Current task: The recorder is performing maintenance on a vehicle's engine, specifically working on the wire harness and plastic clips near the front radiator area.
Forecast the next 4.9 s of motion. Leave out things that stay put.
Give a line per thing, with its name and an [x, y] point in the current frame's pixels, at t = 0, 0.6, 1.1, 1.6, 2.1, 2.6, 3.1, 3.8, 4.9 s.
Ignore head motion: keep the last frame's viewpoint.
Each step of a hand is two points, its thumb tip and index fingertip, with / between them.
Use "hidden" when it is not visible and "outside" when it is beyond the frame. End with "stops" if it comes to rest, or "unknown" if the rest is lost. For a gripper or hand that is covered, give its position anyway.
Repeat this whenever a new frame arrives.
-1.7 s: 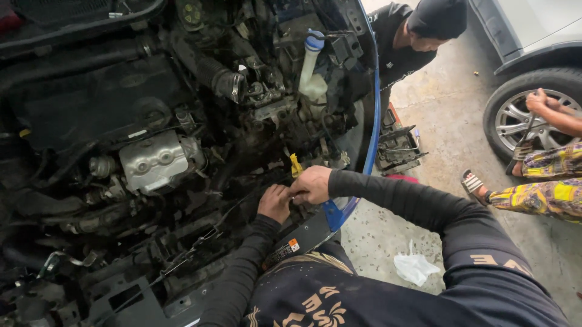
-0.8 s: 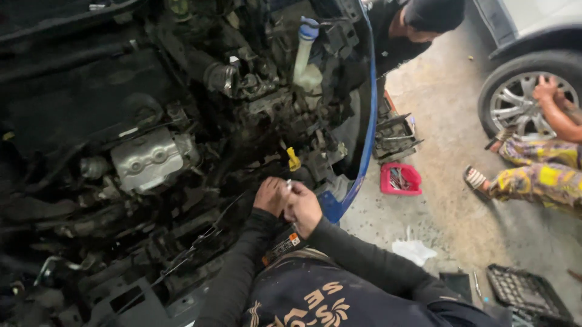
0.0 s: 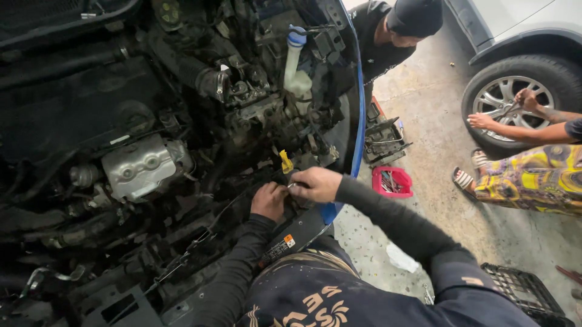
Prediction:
right hand: [292, 190]/[292, 185] [306, 198]/[303, 191] [305, 193]/[294, 187] [306, 189]/[294, 180] [299, 199]/[290, 192] [291, 197]/[288, 189] [300, 199]/[298, 192] [291, 196]/[296, 191] [288, 203]/[294, 198]

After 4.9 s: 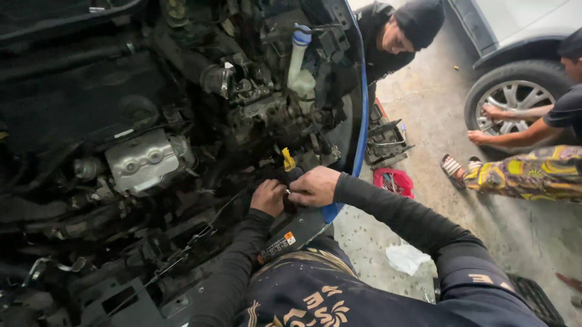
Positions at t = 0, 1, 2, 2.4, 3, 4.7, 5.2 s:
slim silver wrench: [287, 192] [292, 193] [290, 190] [290, 190] [291, 189] [301, 171] [324, 171]
right hand: [293, 199]/[299, 194] [298, 204]/[302, 194] [290, 196]/[294, 192] [285, 197]/[291, 197] [288, 190]/[293, 192] [302, 175]/[304, 172] [325, 174]/[331, 174]

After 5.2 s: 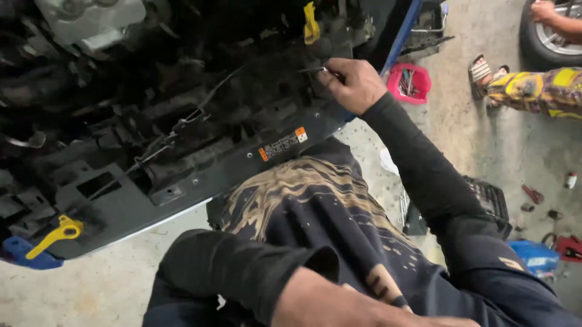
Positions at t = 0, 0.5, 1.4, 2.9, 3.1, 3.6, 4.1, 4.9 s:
slim silver wrench: [318, 70] [314, 84] [271, 89] [264, 92] [255, 85] [250, 87] [248, 90] [268, 80]
right hand: [319, 75]/[327, 76] [313, 94]/[320, 95] [270, 92]/[263, 99] [264, 96]/[265, 113] [255, 93]/[257, 107] [247, 92]/[247, 101] [240, 89]/[231, 96] [279, 88]/[277, 81]

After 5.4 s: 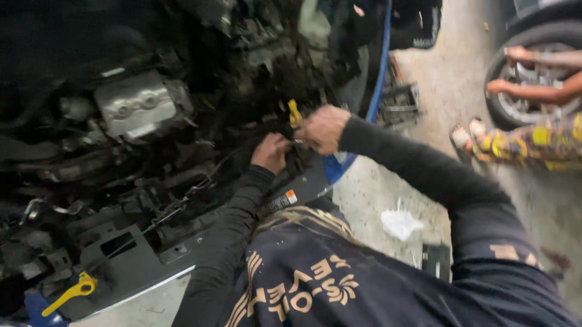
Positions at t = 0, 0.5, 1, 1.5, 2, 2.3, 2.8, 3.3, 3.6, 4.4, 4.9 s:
slim silver wrench: [297, 141] [299, 141] [303, 142] [306, 135] [307, 135] [300, 136] [312, 130] [330, 130] [336, 123] [326, 111] [299, 145]
left hand: [283, 150]/[290, 144] [285, 152]/[291, 142] [290, 150]/[297, 138] [296, 146]/[302, 134] [299, 145]/[303, 135] [296, 144]/[300, 137] [276, 137]/[281, 123] [287, 142]/[286, 131] [260, 162]/[258, 148] [228, 204]/[216, 199] [219, 196]/[213, 200]
right hand: [313, 146]/[306, 139] [309, 149]/[308, 144] [306, 149]/[310, 144] [310, 141]/[315, 145] [310, 136]/[306, 139] [302, 141]/[309, 145] [323, 131]/[330, 137] [339, 131]/[339, 137] [357, 125]/[352, 136] [349, 113]/[345, 127] [313, 147]/[317, 146]

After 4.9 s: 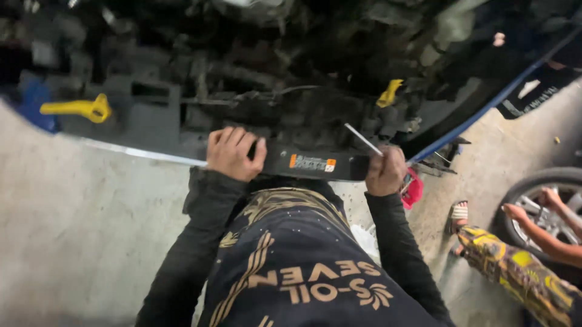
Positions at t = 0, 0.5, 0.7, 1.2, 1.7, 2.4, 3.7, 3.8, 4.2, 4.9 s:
slim silver wrench: [366, 142] [360, 138] [358, 135] [304, 163] [298, 158] [163, 162] [173, 142] stops
left hand: [263, 142]/[254, 142] [263, 151]/[254, 153] [261, 157]/[253, 153] [299, 172]/[305, 157] [286, 161]/[290, 153] [164, 161]/[159, 161] [172, 139]/[166, 138] stops
right hand: [381, 153]/[381, 154] [367, 146]/[371, 155] [373, 145]/[371, 153] [313, 164]/[316, 172] [297, 161]/[301, 152] outside outside outside outside outside

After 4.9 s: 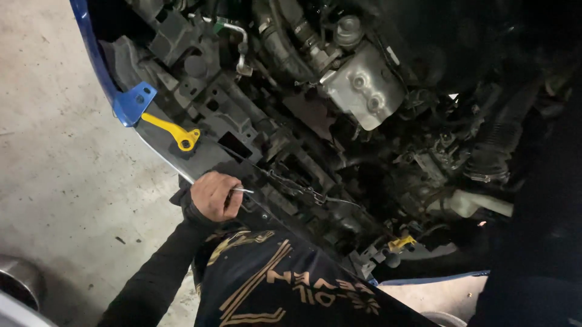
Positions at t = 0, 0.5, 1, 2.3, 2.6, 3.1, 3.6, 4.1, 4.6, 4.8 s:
slim silver wrench: [239, 190] [230, 183] [216, 174] [169, 143] [164, 145] [168, 145] [167, 146] [165, 143] stops
small metal socket tool: hidden [434, 146] [325, 167] [220, 87] [215, 84] [224, 80] [218, 89] [210, 93] stops
left hand: [239, 188]/[236, 184] [230, 182]/[227, 180] [217, 173]/[213, 171] [170, 141]/[167, 141] [167, 144]/[165, 143] [169, 142]/[165, 142] stops
right hand: [435, 83]/[436, 75] [420, 139]/[424, 130] [306, 164]/[309, 156] [211, 94]/[214, 87] [208, 92]/[216, 83] [214, 92]/[217, 85] [203, 98]/[212, 89] [198, 100]/[207, 92] [200, 98]/[210, 88] [203, 98]/[212, 91]

